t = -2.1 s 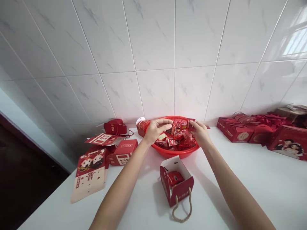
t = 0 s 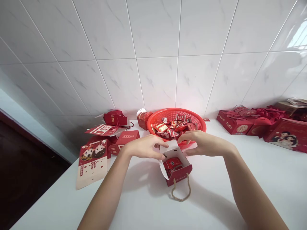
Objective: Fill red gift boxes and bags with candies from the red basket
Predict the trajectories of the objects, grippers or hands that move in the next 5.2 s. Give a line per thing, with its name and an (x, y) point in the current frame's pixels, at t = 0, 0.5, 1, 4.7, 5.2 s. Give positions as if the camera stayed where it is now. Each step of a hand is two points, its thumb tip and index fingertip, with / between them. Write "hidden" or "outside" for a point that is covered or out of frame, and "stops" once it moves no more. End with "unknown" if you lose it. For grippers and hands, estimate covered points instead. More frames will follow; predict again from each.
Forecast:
red gift box with rope handle: (175, 165) (173, 170) (173, 165) (250, 135) (250, 135)
red cube gift box with white label: (126, 141) (126, 141) (126, 141) (160, 159) (170, 172)
left hand: (165, 159)/(170, 149) (166, 168)/(167, 162) (171, 166)/(168, 152) (151, 151)/(154, 158) (155, 158)/(161, 168)
right hand: (182, 153)/(178, 147) (182, 163)/(189, 158) (185, 155)/(180, 152) (170, 150)/(164, 148) (186, 173)/(186, 171)

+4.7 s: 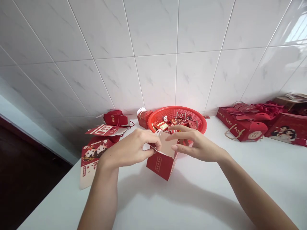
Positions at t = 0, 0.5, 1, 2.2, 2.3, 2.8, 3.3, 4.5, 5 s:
red cube gift box with white label: (163, 157) (173, 169) (181, 162) (181, 173) (183, 169) (179, 168) stops
red and white wrapped candies: hidden hidden hidden hidden hidden hidden hidden (186, 118) (193, 117)
handful of red candy packets: hidden hidden hidden hidden hidden hidden hidden (171, 124) (179, 134)
left hand: (154, 149)/(157, 156) (158, 156)/(165, 166) (173, 166)/(175, 156) (182, 186)/(177, 163) (184, 180)/(177, 162) (174, 132)/(174, 132) (176, 139)/(177, 136) (171, 122)/(174, 117) (181, 140)/(187, 134)
right hand: (172, 147)/(166, 146) (189, 170)/(189, 168) (195, 168)/(190, 160) (187, 178)/(197, 164) (189, 172)/(196, 160) (188, 130)/(185, 131) (182, 135)/(176, 127) (188, 121)/(191, 117) (193, 117)/(192, 113)

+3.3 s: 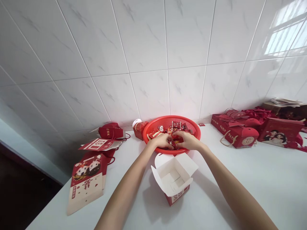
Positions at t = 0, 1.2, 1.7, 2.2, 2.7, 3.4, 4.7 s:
red cube gift box with white label: (174, 180) (174, 180) (174, 180) (174, 180) (174, 180) (174, 180) (177, 193)
red and white wrapped candies: hidden (179, 127) (185, 126) (184, 126) (184, 127) (169, 181) hidden
handful of red candy packets: hidden (166, 134) (174, 143) (170, 138) (160, 164) (170, 190) hidden
left hand: (172, 149)/(173, 145) (166, 131)/(169, 126) (176, 150)/(182, 143) (177, 138)/(178, 138) (176, 157)/(185, 154) (161, 147)/(163, 145) (170, 178)/(166, 172)
right hand: (177, 144)/(171, 136) (181, 130)/(184, 126) (185, 126)/(185, 122) (182, 128)/(181, 123) (183, 126)/(182, 123) (179, 154)/(181, 154) (185, 183)/(190, 184)

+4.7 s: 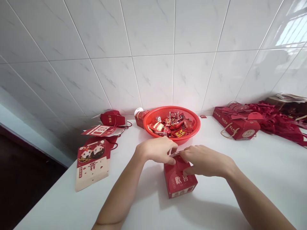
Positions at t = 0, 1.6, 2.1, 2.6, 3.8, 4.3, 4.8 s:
red cube gift box with white label: (180, 176) (211, 147) (238, 144) (261, 141) stops
cartoon couple gift box: (92, 164) (92, 164) (92, 164) (92, 164) (92, 165) (116, 166) (162, 162)
left hand: (173, 163)/(169, 158) (178, 136)/(178, 135) (175, 134)/(174, 135) (174, 135)/(174, 136) (110, 153)/(100, 149) (128, 150)/(123, 156) (168, 140)/(165, 150)
right hand: (187, 168)/(192, 169) (210, 145)/(213, 138) unknown

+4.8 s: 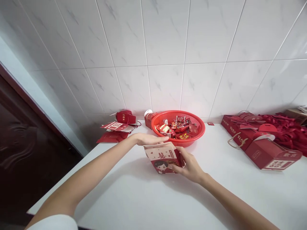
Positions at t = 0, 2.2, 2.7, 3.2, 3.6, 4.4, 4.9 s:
cartoon couple gift box: (164, 158) (169, 154) stops
left hand: (171, 139)/(168, 149) (176, 141)/(176, 137) (176, 142)/(178, 137) (176, 126)/(177, 118) (176, 125)/(177, 121) (173, 119)/(173, 114) (174, 123)/(175, 118)
right hand: (170, 165)/(171, 150) (188, 133)/(186, 127) (188, 135)/(186, 130) (186, 123)/(188, 122) (188, 118)/(191, 119) (188, 126)/(187, 127) (186, 141)/(183, 135)

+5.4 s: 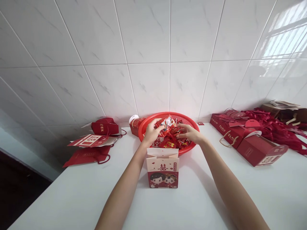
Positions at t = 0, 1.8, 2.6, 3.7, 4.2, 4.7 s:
handful of assorted wrapped candies: (166, 125) (168, 130) (167, 129) (166, 128) (160, 142) (163, 146)
left hand: (164, 125)/(164, 120) (168, 128)/(167, 129) (164, 124)/(163, 125) (164, 130)/(164, 131) (153, 146)/(154, 150) (154, 147)/(153, 152)

